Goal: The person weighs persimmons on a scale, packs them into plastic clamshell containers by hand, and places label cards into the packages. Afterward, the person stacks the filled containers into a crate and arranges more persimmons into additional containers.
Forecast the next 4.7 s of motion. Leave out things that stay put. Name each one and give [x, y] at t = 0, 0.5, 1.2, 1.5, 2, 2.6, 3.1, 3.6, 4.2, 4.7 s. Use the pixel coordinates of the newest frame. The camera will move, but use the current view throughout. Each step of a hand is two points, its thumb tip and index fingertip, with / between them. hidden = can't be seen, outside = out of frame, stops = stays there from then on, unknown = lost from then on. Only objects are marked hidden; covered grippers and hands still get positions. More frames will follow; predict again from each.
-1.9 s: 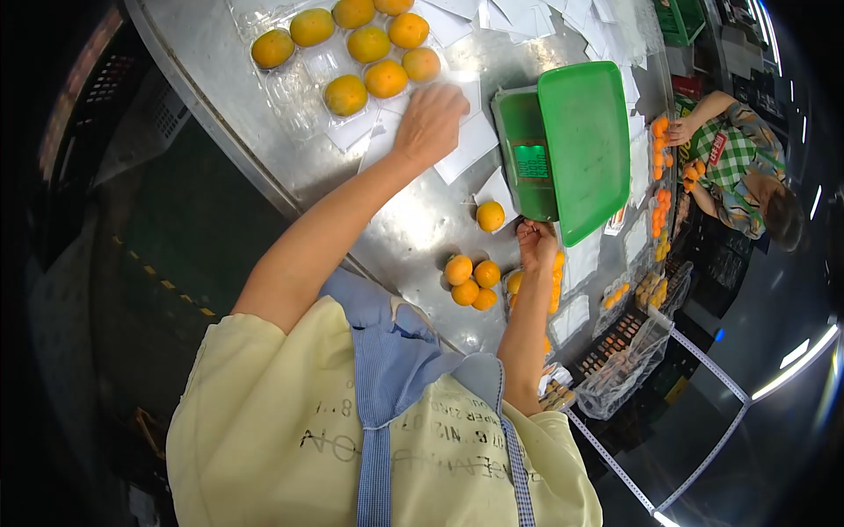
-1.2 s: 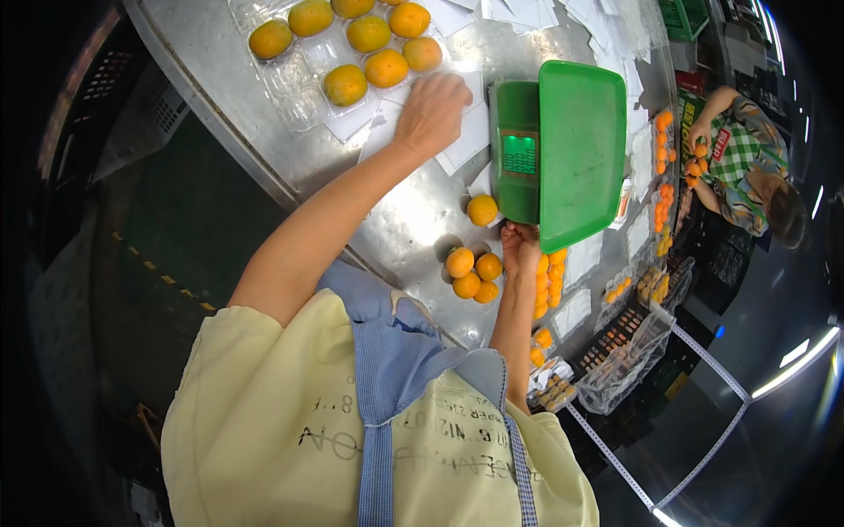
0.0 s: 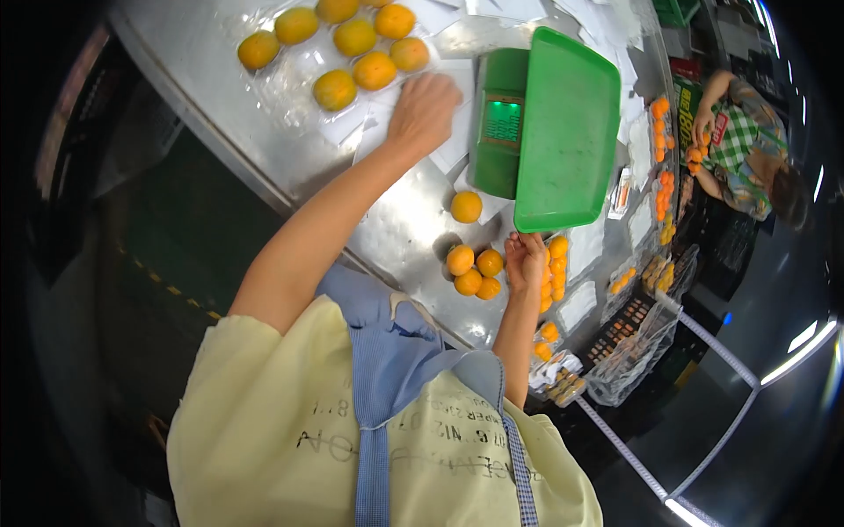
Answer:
left hand: [445, 103]/[456, 99] [462, 110]/[471, 103] [423, 96]/[413, 74] [459, 105]/[452, 82] [458, 108]/[462, 93] [448, 108]/[455, 100] [451, 107]/[455, 102] stops
right hand: [524, 231]/[524, 219] [622, 232]/[622, 223] [632, 136]/[618, 131] [628, 132]/[615, 132] [646, 158]/[632, 145] [572, 299]/[565, 291] [555, 313]/[548, 305] [549, 305]/[540, 296] [543, 291]/[532, 284] [539, 286]/[528, 280]

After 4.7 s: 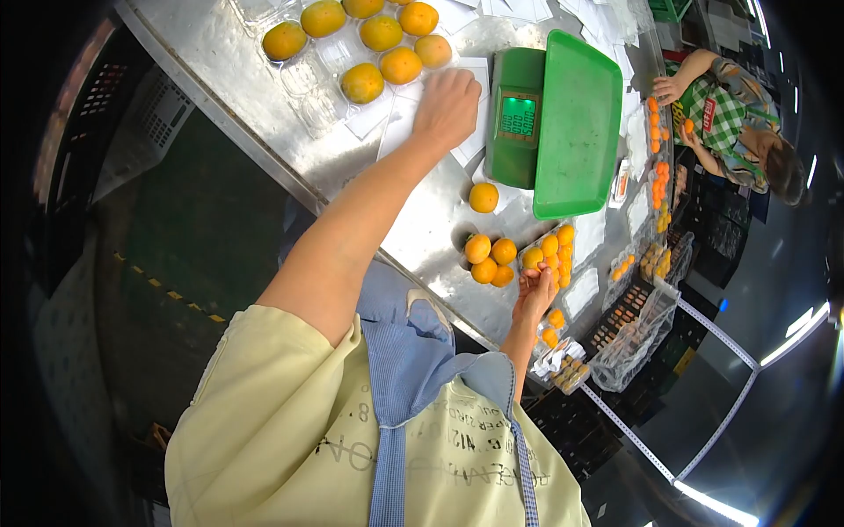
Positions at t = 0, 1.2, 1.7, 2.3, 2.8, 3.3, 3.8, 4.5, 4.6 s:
left hand: [474, 96]/[474, 94] [481, 102]/[486, 86] [471, 104]/[468, 75] [466, 98]/[457, 71] [469, 101]/[463, 73] [475, 102]/[473, 74] [475, 99]/[477, 86] [469, 100]/[470, 87] [468, 100]/[470, 87]
right hand: [550, 270]/[540, 264] [566, 258]/[555, 252] [625, 189]/[614, 186] [618, 157]/[607, 156] [622, 141]/[610, 135] [620, 138]/[607, 133] [635, 194]/[624, 186] [613, 253]/[604, 250] [612, 250]/[603, 248]

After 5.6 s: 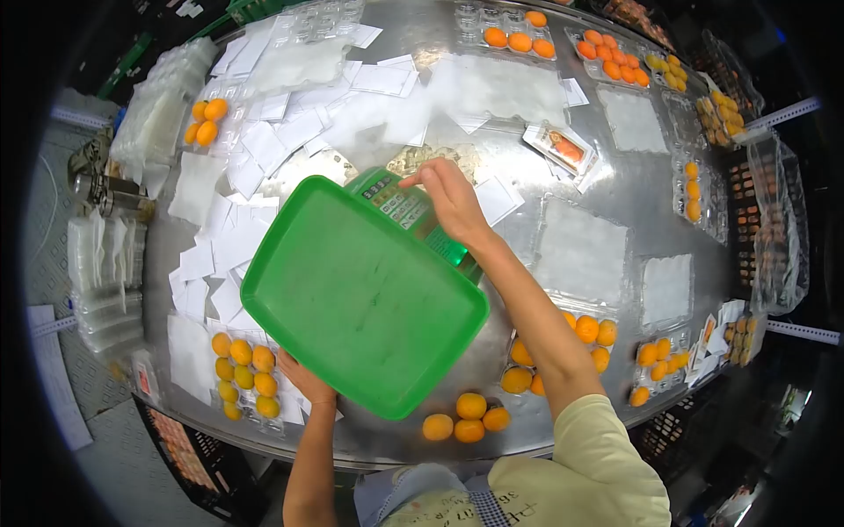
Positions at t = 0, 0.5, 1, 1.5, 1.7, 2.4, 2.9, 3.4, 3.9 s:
right hand: [426, 170]/[419, 176] [414, 170]/[410, 178] [411, 174]/[405, 183] [407, 177]/[403, 186] [402, 177]/[405, 183] [578, 249]/[569, 239] [591, 370]/[580, 363] [582, 394]/[572, 388] [492, 414]/[489, 400]

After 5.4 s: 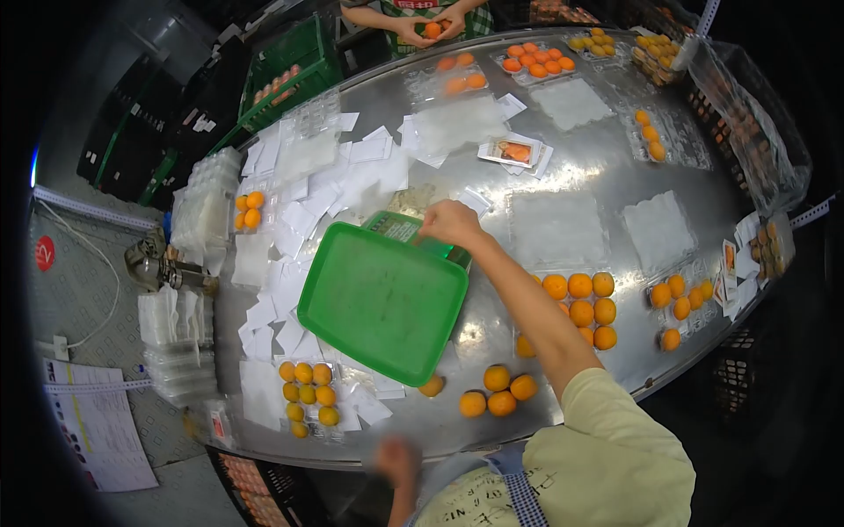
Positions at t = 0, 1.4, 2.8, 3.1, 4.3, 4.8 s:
right hand: [422, 233]/[432, 227] [555, 416]/[561, 417] [549, 410]/[557, 411] [551, 407]/[560, 408] [557, 400]/[566, 402] [555, 400]/[565, 402]

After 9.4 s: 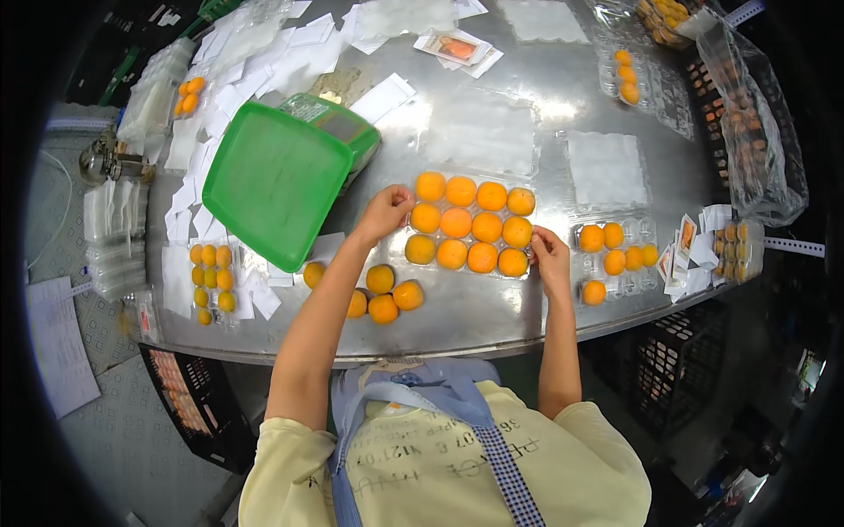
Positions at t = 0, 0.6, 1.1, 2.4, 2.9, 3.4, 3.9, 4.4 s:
clear clamshell full of persimmons: [471, 224] [458, 246] [247, 176] [260, 182] stops
yellow-orange persimmon: [419, 249] [397, 284] [238, 209] [220, 220] stops
left hand: [412, 202]/[413, 200] [367, 215]/[368, 213] [194, 175]/[198, 175] [203, 272]/[206, 266] [250, 316]/[252, 312] [249, 319]/[252, 316] [262, 312]/[265, 308] [269, 313]/[272, 310]
right hand: [533, 236]/[530, 229] [567, 262]/[569, 245] [322, 150]/[326, 139] [341, 210]/[349, 196] [304, 245]/[312, 232] [282, 249]/[286, 237] [349, 263]/[352, 250] [248, 251]/[245, 234]

